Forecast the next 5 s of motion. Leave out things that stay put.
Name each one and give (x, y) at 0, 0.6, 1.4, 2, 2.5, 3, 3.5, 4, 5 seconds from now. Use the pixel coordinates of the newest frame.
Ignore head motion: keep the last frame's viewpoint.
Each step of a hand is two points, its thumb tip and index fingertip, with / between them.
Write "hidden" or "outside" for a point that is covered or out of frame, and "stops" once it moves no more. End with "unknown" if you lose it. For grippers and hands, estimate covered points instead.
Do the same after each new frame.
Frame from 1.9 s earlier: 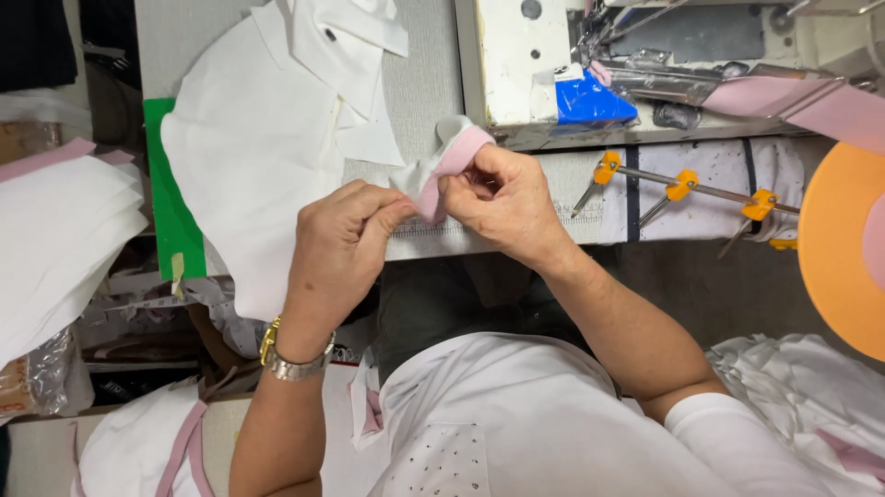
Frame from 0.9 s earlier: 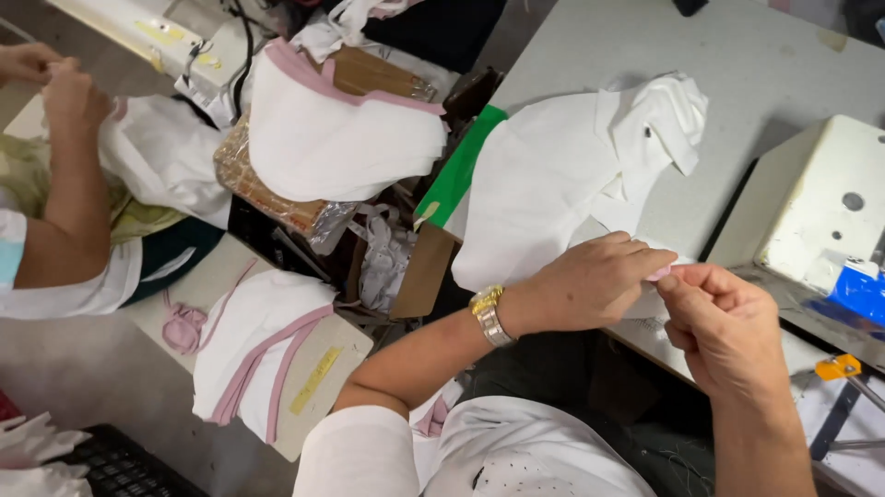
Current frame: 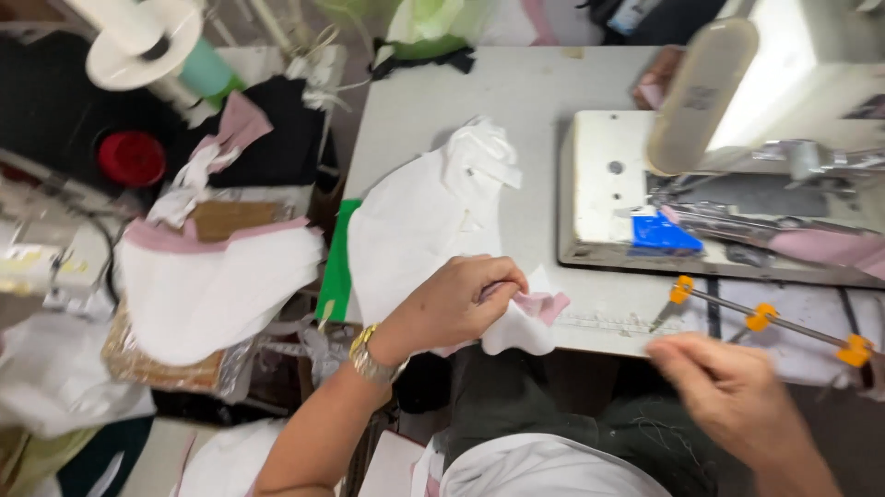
white fabric piece with pink trim: (526, 315) (555, 276) (560, 315) (565, 297) (596, 296) (565, 268) (493, 269) (456, 240) (513, 230)
left hand: (511, 287)/(519, 296) (534, 294)/(567, 255) (524, 297)/(511, 306) (543, 244)/(544, 263) (524, 291)/(490, 291) (573, 323)/(563, 258) (507, 234)/(475, 260) (461, 207)/(472, 205) (495, 252)/(508, 218)
right hand: (650, 360)/(637, 360) (559, 274)/(546, 296) (562, 316)/(566, 324) (553, 268)/(551, 272) (614, 267)/(617, 278) (567, 284)/(549, 314) (656, 334)/(656, 334) (838, 404)/(812, 400) (527, 212)/(519, 219)

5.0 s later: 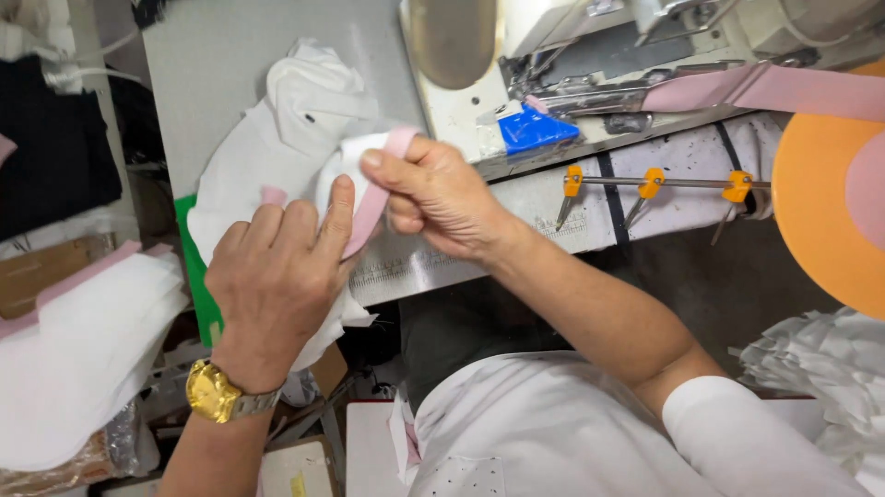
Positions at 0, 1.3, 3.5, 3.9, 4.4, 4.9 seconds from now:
white fabric piece with pink trim: (357, 193) (399, 206) (307, 222) (297, 240) (304, 206) (366, 249)
left hand: (343, 230)/(342, 183) (427, 240)/(388, 212) (262, 176)/(263, 187) (247, 202)/(252, 212) (335, 228)/(346, 218) (331, 263)/(325, 252)
right hand: (367, 165)/(363, 175) (404, 204)/(399, 175) unknown

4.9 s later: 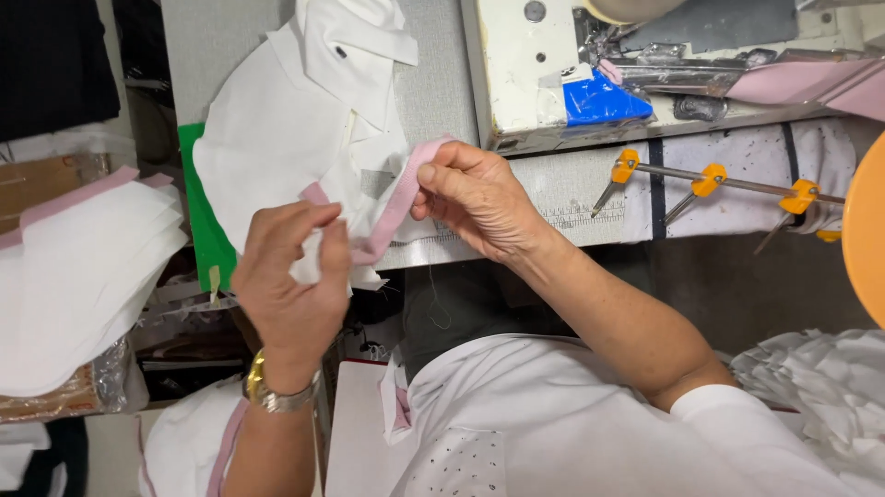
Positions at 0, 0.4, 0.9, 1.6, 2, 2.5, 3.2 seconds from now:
white fabric piece with pink trim: (384, 210) (416, 181) (422, 206) (432, 200) (438, 186) (446, 208) (431, 207)
left hand: (347, 222)/(344, 209) (400, 193)/(406, 194) (389, 199)/(395, 189) (404, 202)/(409, 193) (429, 197)/(438, 199) (394, 194)/(392, 191) (327, 200)/(334, 212)
right hand: (420, 173)/(421, 174) (420, 193)/(425, 187) (436, 193)/(439, 187) (449, 186)/(453, 183) (447, 200)/(451, 194) (467, 192)/(471, 183) (487, 188)/(490, 181)

